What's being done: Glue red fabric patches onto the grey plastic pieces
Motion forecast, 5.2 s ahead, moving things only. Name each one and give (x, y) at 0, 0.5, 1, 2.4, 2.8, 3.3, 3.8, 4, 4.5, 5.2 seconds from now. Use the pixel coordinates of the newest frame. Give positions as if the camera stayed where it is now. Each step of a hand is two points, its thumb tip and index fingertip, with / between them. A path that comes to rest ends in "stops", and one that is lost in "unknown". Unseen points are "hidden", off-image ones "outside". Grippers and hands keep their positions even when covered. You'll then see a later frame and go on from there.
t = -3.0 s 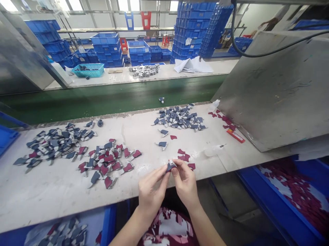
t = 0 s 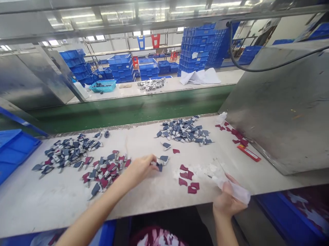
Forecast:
grey plastic piece: (158, 166) (166, 180) (166, 180) (165, 180) (165, 180) (166, 179) (165, 178) (164, 178) (161, 177) (164, 180)
translucent glue bottle: (236, 191) (189, 190) (187, 188) (183, 188) (184, 188) (192, 189) (207, 169) (202, 169) stops
red fabric patch: (182, 182) (182, 182) (182, 182) (182, 182) (182, 182) (182, 182) (182, 182) (182, 182) (180, 179) (166, 182)
left hand: (162, 163)/(163, 162) (170, 181)/(168, 181) (170, 182)/(168, 181) (173, 182)/(167, 181) (172, 182)/(167, 182) (171, 181)/(167, 181) (170, 180)/(167, 180) (168, 179)/(166, 178) (167, 180)/(162, 181) (173, 186)/(166, 187)
right hand: (232, 179)/(232, 177) (189, 183)/(190, 182) (188, 181)/(189, 180) (183, 182)/(184, 180) (185, 182)/(185, 182) (193, 182)/(194, 182) (208, 168)/(224, 166) (207, 172)/(224, 169) (184, 178)/(184, 177) (176, 181)/(178, 181)

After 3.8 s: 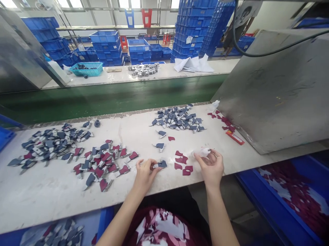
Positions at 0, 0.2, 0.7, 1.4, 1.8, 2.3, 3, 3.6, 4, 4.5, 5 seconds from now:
grey plastic piece: (162, 164) (160, 163) (158, 163) (162, 165) (162, 166) (163, 167) (166, 176) (164, 175) (164, 169) (161, 175) (158, 167)
red fabric patch: (178, 166) (178, 166) (176, 163) (164, 167) (164, 168) (165, 168) hidden hidden hidden (161, 172) (159, 165)
left hand: (166, 165)/(163, 165) (164, 165)/(163, 164) (164, 165)/(159, 166) (170, 170)/(163, 172) (170, 171)/(163, 172) (171, 171)/(168, 165) (175, 181)/(172, 169) (174, 180)/(172, 172) (169, 176)/(171, 168) (168, 174)/(172, 169) (161, 168)/(164, 162)
right hand: (202, 152)/(216, 149) (201, 155)/(216, 152) (180, 162)/(180, 162) (173, 165)/(175, 166) (174, 166)/(174, 166) (176, 169)/(174, 168) (178, 176)/(174, 170) (176, 177)/(172, 168) (172, 168)/(169, 164) (171, 173)/(170, 171) (175, 169)/(177, 163)

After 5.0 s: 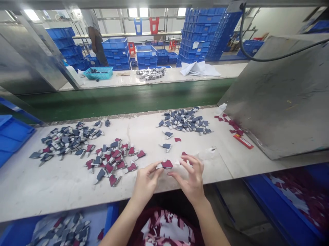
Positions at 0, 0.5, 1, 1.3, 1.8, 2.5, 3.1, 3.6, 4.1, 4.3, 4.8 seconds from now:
grey plastic piece: (166, 165) (142, 150) (124, 139) stops
grey plastic piece: (166, 147) (166, 147) (166, 147) (168, 148) (168, 163) stops
translucent glue bottle: (205, 153) (205, 153) (211, 156) (222, 176) (193, 170) (190, 169) (193, 171) (188, 170) (186, 169) (186, 170) (193, 172)
red fabric patch: (167, 163) (143, 149) (124, 138) stops
left hand: (169, 167)/(172, 161) (130, 146)/(133, 144) (162, 147)/(168, 141) (171, 150)/(173, 148) (171, 164)/(173, 161) stops
right hand: (182, 168)/(184, 162) (199, 159)/(203, 152) (202, 161)/(217, 149) (210, 166)/(216, 159) (190, 166)/(191, 165) (188, 163)/(189, 162) (193, 165)/(192, 165) (187, 164)/(187, 164) (184, 165)/(184, 164) (185, 165)/(185, 165) (192, 165)/(193, 166)

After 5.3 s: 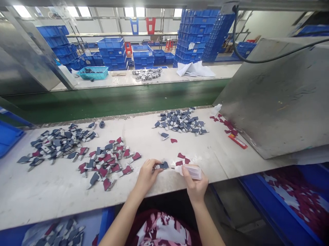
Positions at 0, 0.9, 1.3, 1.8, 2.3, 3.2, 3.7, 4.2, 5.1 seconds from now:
grey plastic piece: (163, 165) (164, 165) (163, 164) (163, 165) (163, 164) (161, 165) (163, 169) (167, 176) (169, 177)
translucent glue bottle: (190, 172) (203, 154) (200, 153) stops
red fabric patch: (187, 161) (187, 161) (187, 161) (186, 162) (182, 160) (160, 168) (164, 172) (168, 183) hidden
left hand: (167, 167)/(169, 164) (167, 167)/(168, 163) (168, 166)/(168, 163) (168, 166)/(169, 163) (167, 165)/(168, 162) (168, 170)/(165, 161) (169, 171)/(168, 165) (173, 182)/(173, 174) (172, 184)/(172, 177)
right hand: (190, 166)/(192, 167) (203, 154)/(215, 153) (205, 158)/(208, 153) (193, 160)/(191, 161) (189, 155)/(190, 160) (170, 165)/(171, 164) (174, 168)/(172, 161) (177, 177)/(173, 172) (175, 176)/(172, 171)

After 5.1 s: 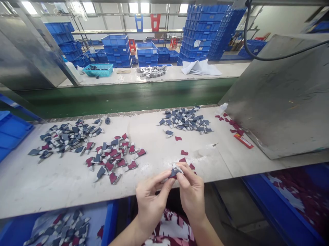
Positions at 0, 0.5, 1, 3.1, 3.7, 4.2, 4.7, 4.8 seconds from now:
grey plastic piece: (175, 172) (173, 168) (174, 175) (152, 168) (150, 169) (140, 167) stops
grey plastic piece: (169, 133) (169, 133) (169, 133) (169, 133) (169, 133) (169, 133) (167, 133) (169, 141)
translucent glue bottle: (205, 150) (205, 150) (205, 150) (205, 150) (205, 150) (205, 150) (205, 150) (217, 157)
red fabric patch: hidden hidden (173, 172) (152, 168) (150, 169) (140, 166) stops
left hand: (179, 178)/(179, 171) (175, 175)/(178, 167) (178, 176)/(181, 169) (131, 137)/(137, 136) (131, 140)/(137, 140) (153, 136)/(157, 133) (172, 136)/(176, 133) (173, 139)/(176, 136)
right hand: (182, 171)/(178, 167) (179, 168)/(176, 164) (179, 176)/(180, 172) (161, 164)/(162, 161) (158, 165)/(159, 163) (188, 158)/(189, 153) (205, 151)/(213, 142) (206, 156)/(219, 148)

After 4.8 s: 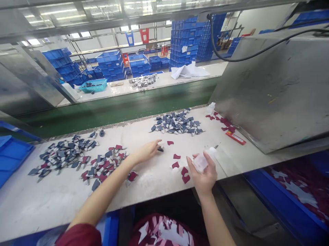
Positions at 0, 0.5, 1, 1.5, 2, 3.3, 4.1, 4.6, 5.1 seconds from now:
grey plastic piece: (160, 148) (159, 169) stops
translucent glue bottle: (204, 159) (182, 175) (181, 175) (181, 174) (184, 176) (177, 178) (184, 177) (212, 159) (199, 154)
left hand: (164, 146)/(168, 142) (166, 172)/(165, 168) stops
right hand: (196, 159)/(207, 150) (181, 171)/(182, 167) (179, 169)/(180, 167) (180, 169)/(181, 167) (185, 171)/(184, 170) (178, 173)/(177, 170) (187, 171)/(186, 170) (214, 154)/(218, 153) (201, 154)/(218, 148)

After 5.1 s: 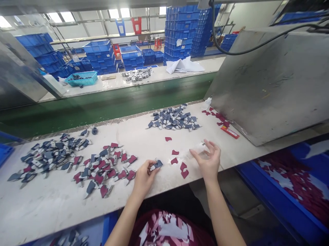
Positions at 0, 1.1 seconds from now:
red fabric patch: (183, 166) (171, 168)
right hand: (200, 149)/(216, 143) (179, 168)/(177, 173)

